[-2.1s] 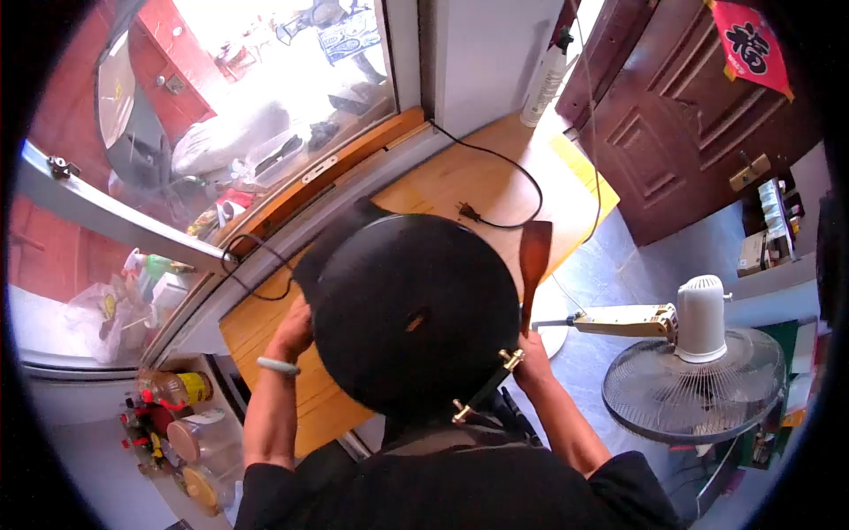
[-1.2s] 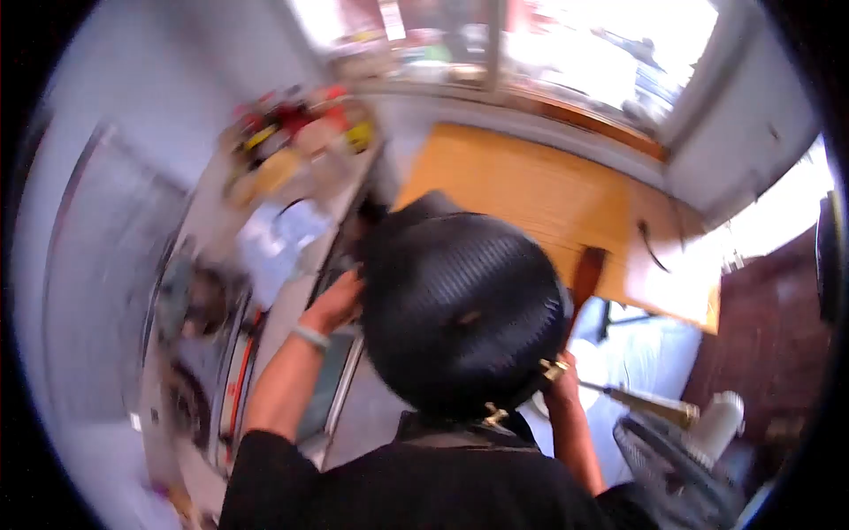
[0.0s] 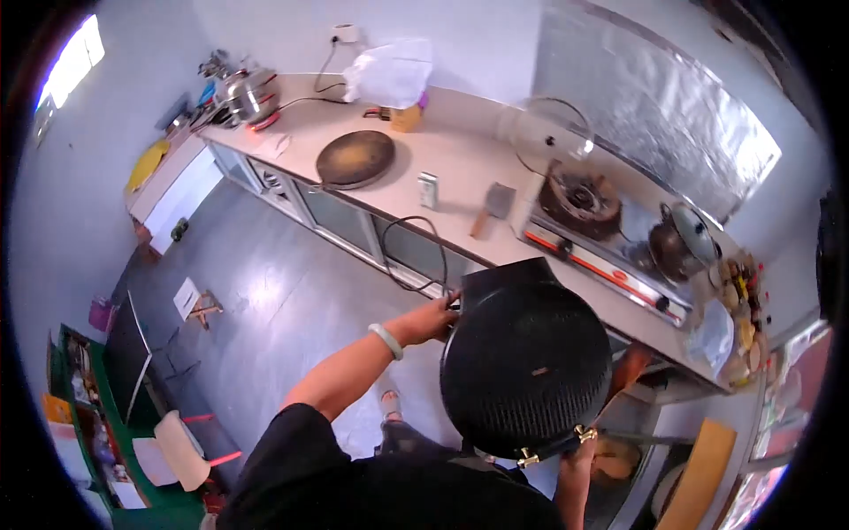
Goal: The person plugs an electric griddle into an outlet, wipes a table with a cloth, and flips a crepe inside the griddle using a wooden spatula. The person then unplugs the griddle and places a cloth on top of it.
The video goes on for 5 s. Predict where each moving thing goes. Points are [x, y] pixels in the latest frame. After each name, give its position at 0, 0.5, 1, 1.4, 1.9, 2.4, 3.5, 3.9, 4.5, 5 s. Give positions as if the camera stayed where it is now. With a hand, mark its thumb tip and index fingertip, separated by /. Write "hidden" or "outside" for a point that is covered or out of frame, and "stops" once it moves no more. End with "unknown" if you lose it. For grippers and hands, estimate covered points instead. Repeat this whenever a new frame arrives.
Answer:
black electric griddle: [525, 362] [277, 258] [215, 213] [217, 186] [257, 156] [282, 134] [305, 131] stops
wooden spatula: [622, 378] [367, 235] [267, 191] [253, 182] [285, 173] [294, 152] [311, 152] [312, 161] [312, 158] [306, 156]
griddle power cord with black plug: [414, 254] [196, 230] [169, 204] [193, 164] [251, 121] [293, 103] [319, 104] [317, 103] [323, 103] [292, 93]
left hand: [459, 320]/[468, 299] [232, 246]/[239, 239] [191, 214]/[197, 211] [207, 176]/[213, 177] [253, 138]/[258, 143] [288, 120]/[294, 124] [313, 118]/[319, 122] [312, 116]/[318, 120] [316, 118]/[323, 121] [284, 103]/[291, 98]
right hand: [590, 421]/[582, 412] [360, 286]/[355, 287] [265, 224]/[262, 229] [246, 208]/[242, 212] [269, 193]/[270, 193] [281, 164]/[283, 165] [299, 158]/[302, 161] [301, 164]/[304, 169] [302, 164]/[304, 164] [292, 162]/[295, 168]

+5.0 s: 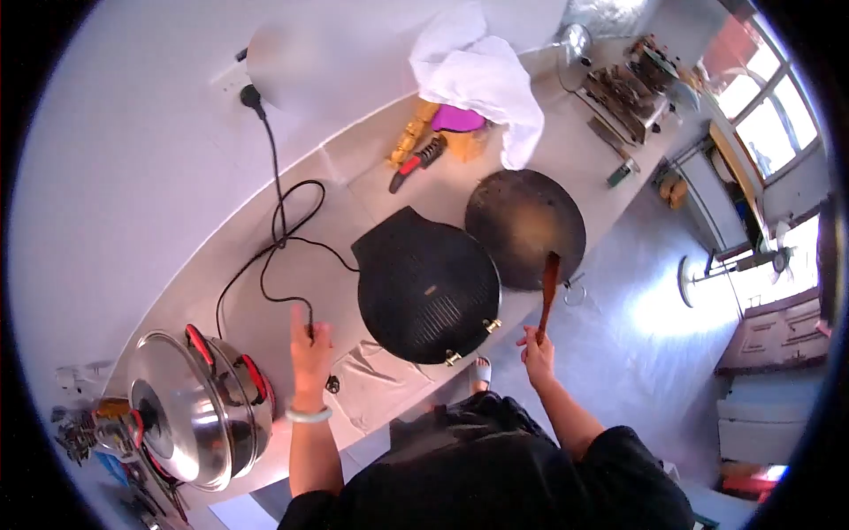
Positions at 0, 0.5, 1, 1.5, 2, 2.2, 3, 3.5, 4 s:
wooden spatula: [548, 294] [517, 237] [514, 228] [522, 246] stops
griddle power cord with black plug: [292, 297] [333, 343] [367, 248] [409, 203] [337, 170] [325, 153] stops
left hand: [321, 328]/[304, 306] [303, 341]/[288, 305] [347, 265]/[334, 239] [361, 211]/[365, 192] [326, 298]/[335, 278] [325, 399]/[333, 386] [335, 435]/[339, 423] [317, 432]/[323, 423] [309, 431]/[316, 420]
right hand: [530, 330]/[525, 330] [538, 273]/[545, 263] [529, 265]/[532, 239] [394, 250]/[399, 201] [339, 122]/[344, 100] [328, 98]/[337, 79] [288, 81]/[306, 69] [284, 81]/[301, 65] [282, 83]/[299, 70]

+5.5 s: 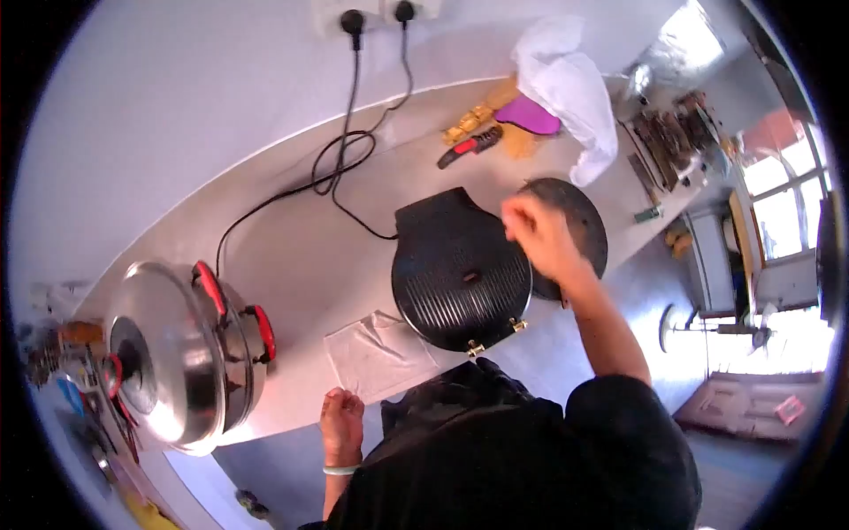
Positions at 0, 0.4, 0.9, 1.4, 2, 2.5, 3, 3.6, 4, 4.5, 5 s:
left hand: [335, 393]/[339, 395] [386, 375]/[389, 369] [464, 384]/[461, 380] [483, 374]/[475, 372] [486, 350]/[481, 352] [517, 350]/[512, 354] [552, 390]/[547, 390] [602, 339]/[596, 341] [538, 409]/[532, 410] [483, 433]/[474, 430] [384, 354]/[375, 356]
right hand: [511, 217]/[508, 211] [552, 357]/[549, 359] [576, 342]/[574, 341] [585, 348]/[583, 351] [589, 390]/[587, 393] [597, 412]/[594, 414] [620, 431]/[620, 431] [628, 403]/[626, 408] [660, 347]/[657, 350] [628, 370]/[627, 371] [593, 394]/[594, 397]

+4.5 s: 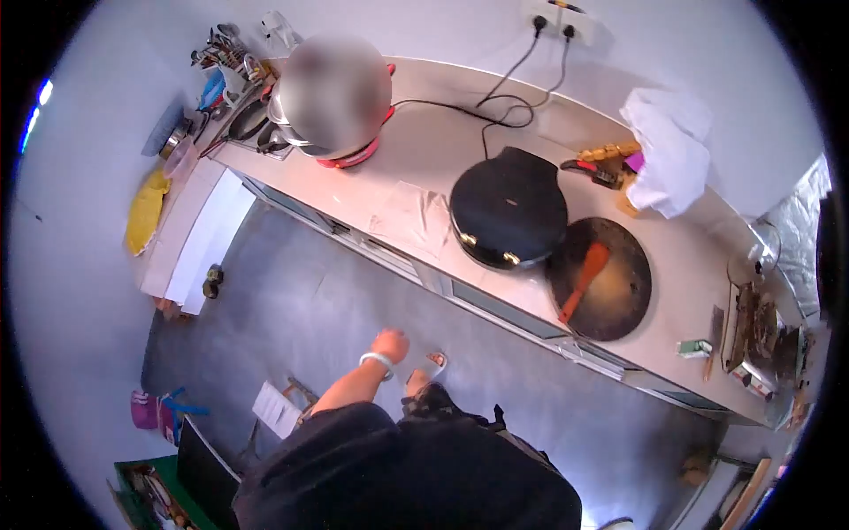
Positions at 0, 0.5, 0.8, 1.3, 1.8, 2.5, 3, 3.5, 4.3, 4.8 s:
pale pink cloth: [413, 217] [410, 213] [410, 214] [382, 268] [588, 431] [672, 497] [702, 523] hidden hidden hidden
left hand: [404, 341]/[401, 336] [419, 214]/[413, 212] [408, 209]/[404, 211] [380, 284]/[377, 279] [572, 440]/[575, 432] [683, 492]/[682, 491] [706, 522]/[705, 524] unknown
right hand: [551, 475]/[548, 477] [504, 444]/[501, 450] [500, 461]/[497, 468] [494, 463]/[492, 469] [549, 505]/[549, 504] [655, 509]/[656, 503] [697, 527]/[703, 521] unknown

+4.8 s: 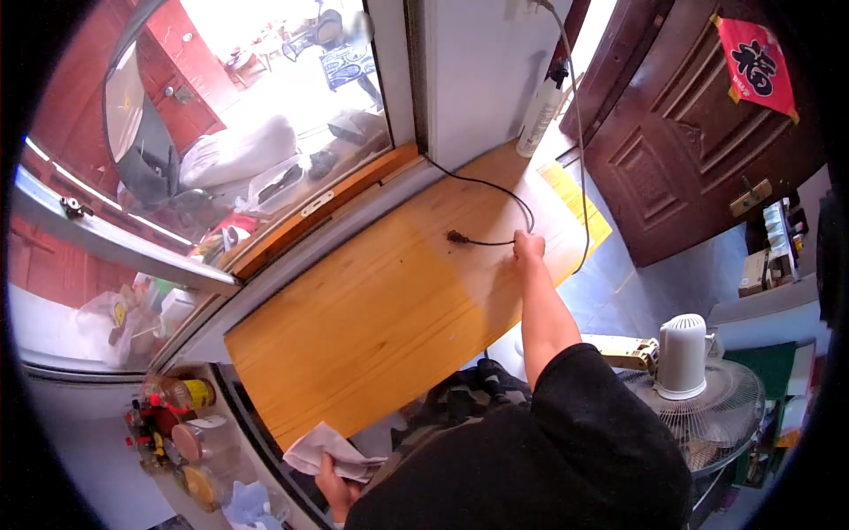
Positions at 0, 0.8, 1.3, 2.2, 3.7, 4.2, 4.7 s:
pale pink cloth: [332, 454] [331, 420] [332, 403] [354, 346] [412, 278] [383, 239] [384, 251]
black extension cord with plug: [527, 219] [511, 143] [503, 139] [514, 147] stops
left hand: [325, 454]/[337, 449] [328, 421]/[337, 414] [327, 403]/[329, 396] [354, 346]/[354, 339] [498, 334]/[493, 315] [500, 327]/[493, 300] [489, 322]/[483, 300]
right hand: [515, 235]/[518, 239] [524, 153]/[525, 152] [517, 158]/[517, 145] [360, 358]/[354, 350] [431, 286]/[418, 263] [403, 245]/[388, 234] [408, 253]/[388, 242]

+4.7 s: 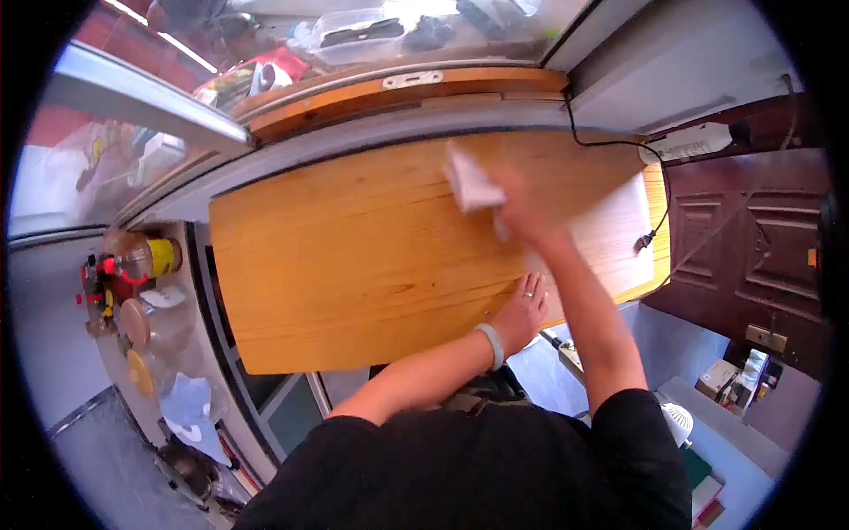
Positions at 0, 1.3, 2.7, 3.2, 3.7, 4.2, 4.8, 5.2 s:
pale pink cloth: [474, 183] [420, 307] [381, 293] [477, 240] [322, 184] [216, 276] [379, 235] [292, 237]
left hand: [539, 318]/[546, 291] [406, 346]/[428, 350] [329, 372]/[345, 365] [310, 372]/[325, 367] [293, 378]/[308, 371] [292, 381]/[305, 376] [290, 371]/[306, 365] [287, 376]/[301, 370]
right hand: [502, 201]/[485, 175] [443, 319]/[426, 302] [404, 311]/[388, 290] [485, 244]/[485, 215] [334, 197]/[328, 170] [236, 280]/[215, 271] [385, 250]/[376, 230] [308, 250]/[290, 228]

